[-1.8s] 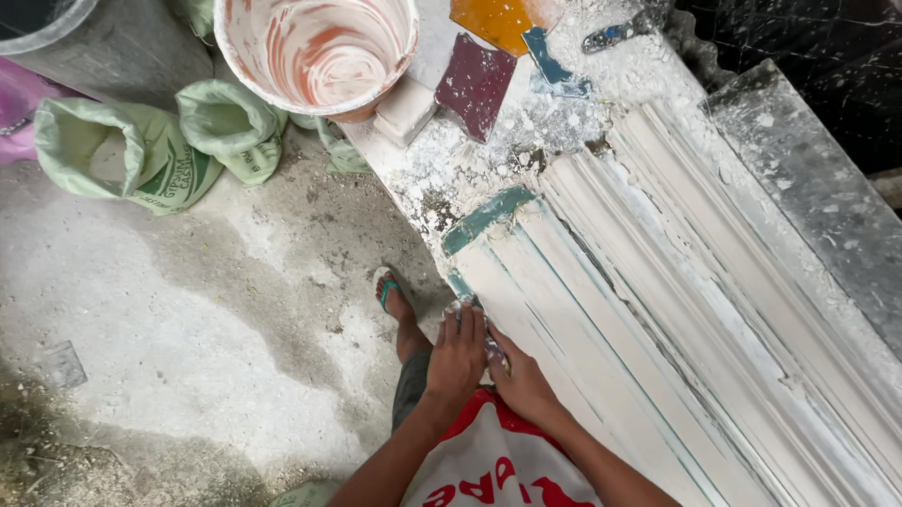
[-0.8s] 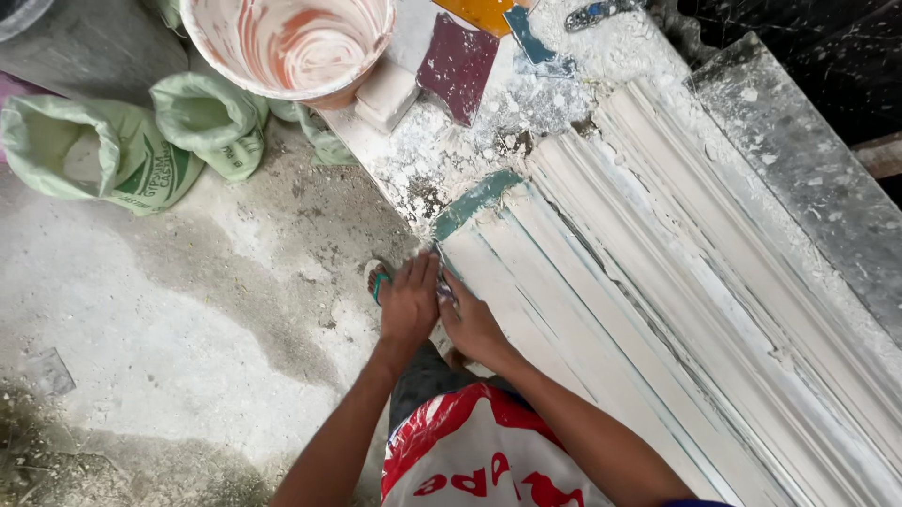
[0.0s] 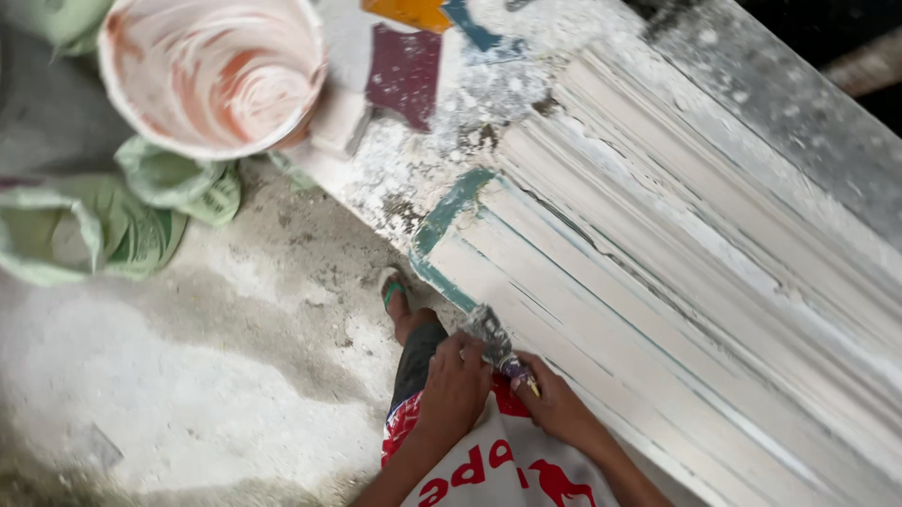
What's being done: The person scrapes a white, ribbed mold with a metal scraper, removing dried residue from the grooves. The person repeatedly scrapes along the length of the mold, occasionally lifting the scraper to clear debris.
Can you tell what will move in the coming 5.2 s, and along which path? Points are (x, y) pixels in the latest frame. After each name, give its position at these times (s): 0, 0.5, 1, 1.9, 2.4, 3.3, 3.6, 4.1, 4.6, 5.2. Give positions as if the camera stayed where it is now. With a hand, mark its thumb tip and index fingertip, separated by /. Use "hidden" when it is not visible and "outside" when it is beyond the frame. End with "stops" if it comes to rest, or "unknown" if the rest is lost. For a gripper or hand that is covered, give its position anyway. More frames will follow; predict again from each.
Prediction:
metal scraper with purple handle: (502, 352) (496, 299) (463, 313) (519, 350) (554, 382) (616, 423) (541, 371) (647, 455) outside (686, 493)
left hand: (485, 373)/(484, 355) (480, 327)/(510, 305) (422, 315)/(452, 335) (478, 354)/(509, 378) (509, 386)/(535, 411) (578, 428)/(592, 442) (499, 371)/(530, 397) (610, 459)/(624, 476) outside (657, 499)/outside
right hand: (512, 388)/(509, 365) (435, 380)/(452, 341) (534, 398)/(520, 373) (506, 391)/(490, 365) (504, 412)/(489, 385) (549, 453)/(530, 421) outside/(519, 504) outside outside outside

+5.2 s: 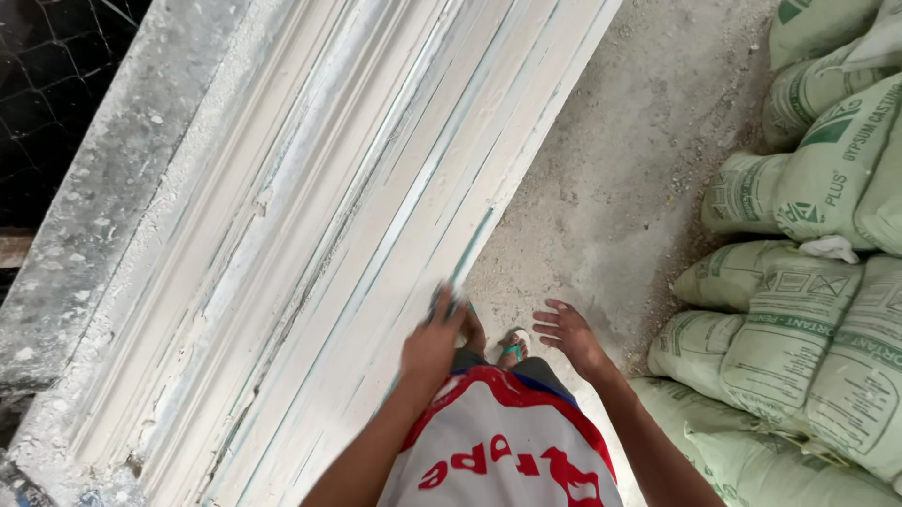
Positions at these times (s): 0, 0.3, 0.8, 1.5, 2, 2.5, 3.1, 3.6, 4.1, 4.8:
metal scraper with purple handle: (441, 308) (520, 169) (520, 164) (530, 148) outside outside (613, 5) outside outside outside
left hand: (446, 345)/(466, 314) (532, 203)/(540, 188) (522, 201)/(541, 174) (540, 184)/(559, 153) (617, 25)/(627, 14) (633, 11)/outside (624, 40)/(641, 4) outside (628, 24)/outside outside
right hand: (563, 311)/(549, 308) (563, 269)/(550, 266) (607, 231)/(597, 236) (608, 145)/(585, 158) (700, 94)/(667, 104) (699, 43)/(664, 62) outside outside outside outside

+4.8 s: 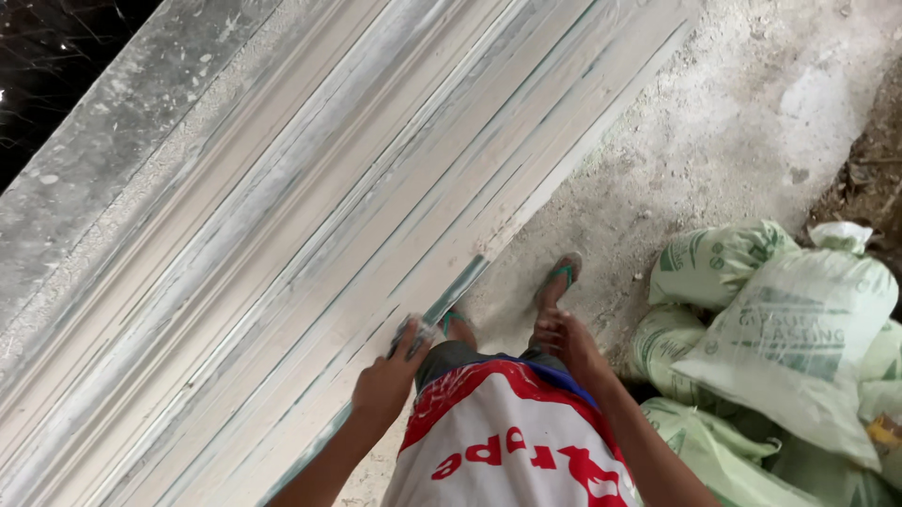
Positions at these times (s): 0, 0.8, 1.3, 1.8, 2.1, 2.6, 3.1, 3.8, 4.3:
metal scraper with purple handle: (409, 339) (455, 286) (600, 115) (546, 182) (676, 8) (594, 151) (640, 82) (678, 41) (685, 30)
left hand: (396, 387)/(431, 350) (459, 327)/(486, 290) (619, 145)/(622, 131) (546, 224)/(574, 187) (697, 38)/(706, 35) (610, 170)/(636, 135) (673, 97)/(682, 76) (712, 66)/(715, 31) (716, 50)/(716, 18)
right hand: (562, 321)/(548, 319) (660, 192)/(637, 200) (629, 164)/(610, 174) (665, 143)/(634, 159) (713, 63)/(675, 91) (735, 11)/(701, 45) outside/(720, 30) outside/(690, 9) outside/(674, 28)

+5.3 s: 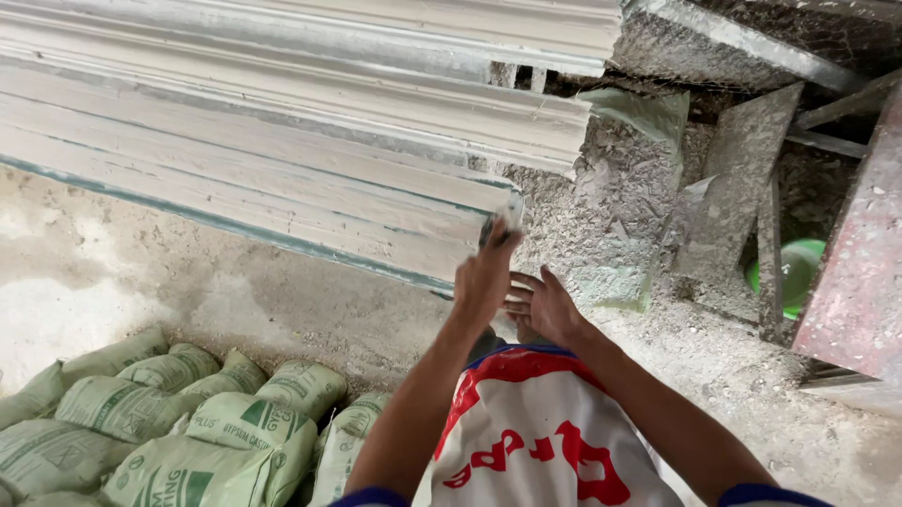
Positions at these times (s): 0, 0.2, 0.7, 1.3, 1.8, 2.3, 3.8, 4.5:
metal scraper with purple handle: (493, 234) (482, 261) (481, 273) (474, 299) (495, 183) (421, 292) (623, 306) (606, 234)
left hand: (504, 271)/(526, 246) (493, 301)/(517, 274) (494, 311)/(512, 286) (484, 340)/(507, 309) (505, 223)/(531, 194) (429, 326)/(443, 291) (485, 81)/(481, 48) (479, 73)/(474, 44)
right hand: (543, 269)/(506, 280) (547, 265)/(508, 275) (540, 269)/(497, 281) (546, 275)/(502, 284) (555, 252)/(515, 255) (527, 233)/(525, 245) (604, 339)/(630, 320) (595, 246)/(596, 229)

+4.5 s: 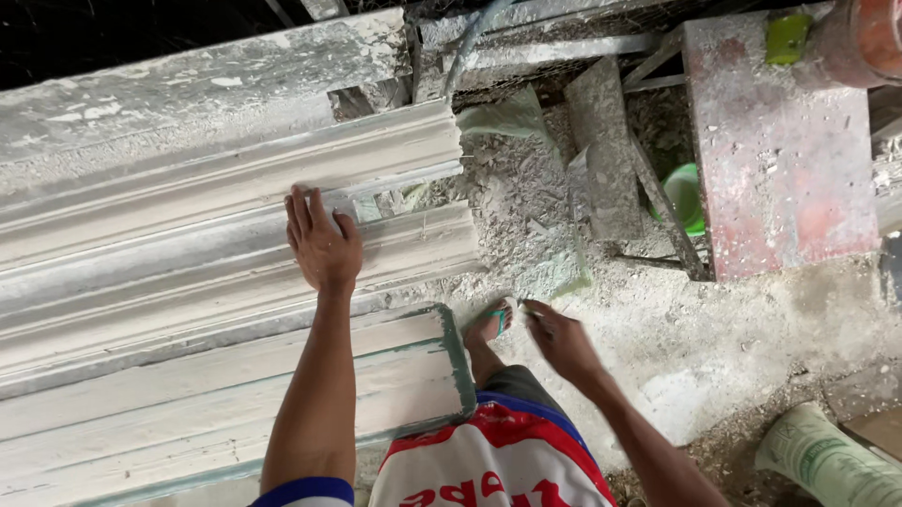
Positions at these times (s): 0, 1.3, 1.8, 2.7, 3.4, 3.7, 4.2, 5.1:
metal scraper with purple handle: (530, 313) (492, 201) (492, 187) (479, 154) (475, 144) (465, 131) (442, 121) (483, 302)
right hand: (527, 330)/(519, 310) (490, 222)/(486, 202) (492, 211)/(487, 193) (482, 180)/(478, 165) (481, 162)/(480, 153) (470, 155)/(467, 145) (448, 172)/(456, 165) (500, 303)/(488, 331)

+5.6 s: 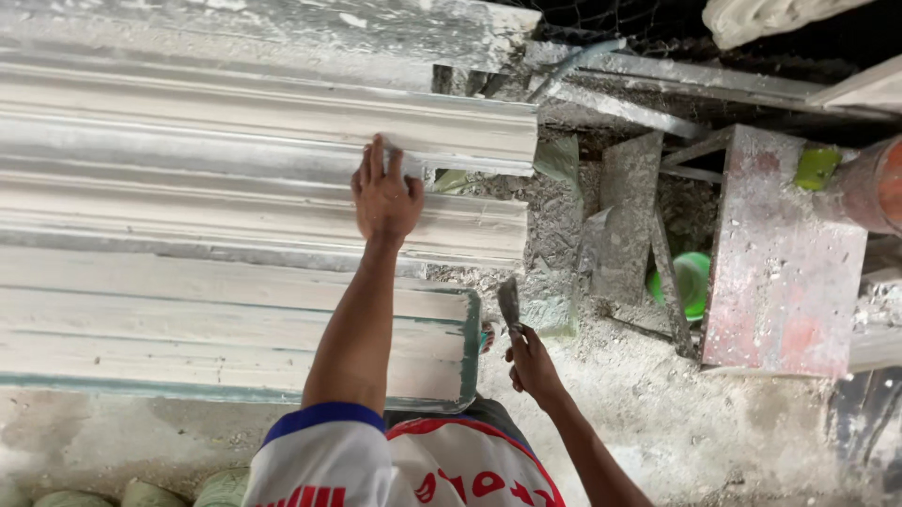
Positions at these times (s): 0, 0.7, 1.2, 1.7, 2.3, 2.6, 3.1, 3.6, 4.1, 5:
metal scraper with purple handle: (513, 321) (316, 398) (64, 429) outside outside outside outside outside outside outside
left hand: (410, 185)/(403, 157) (245, 486)/(242, 457) outside outside outside outside outside outside outside outside
right hand: (516, 339)/(513, 337) (322, 439)/(326, 428) (82, 460)/(99, 444) outside outside outside outside outside outside outside

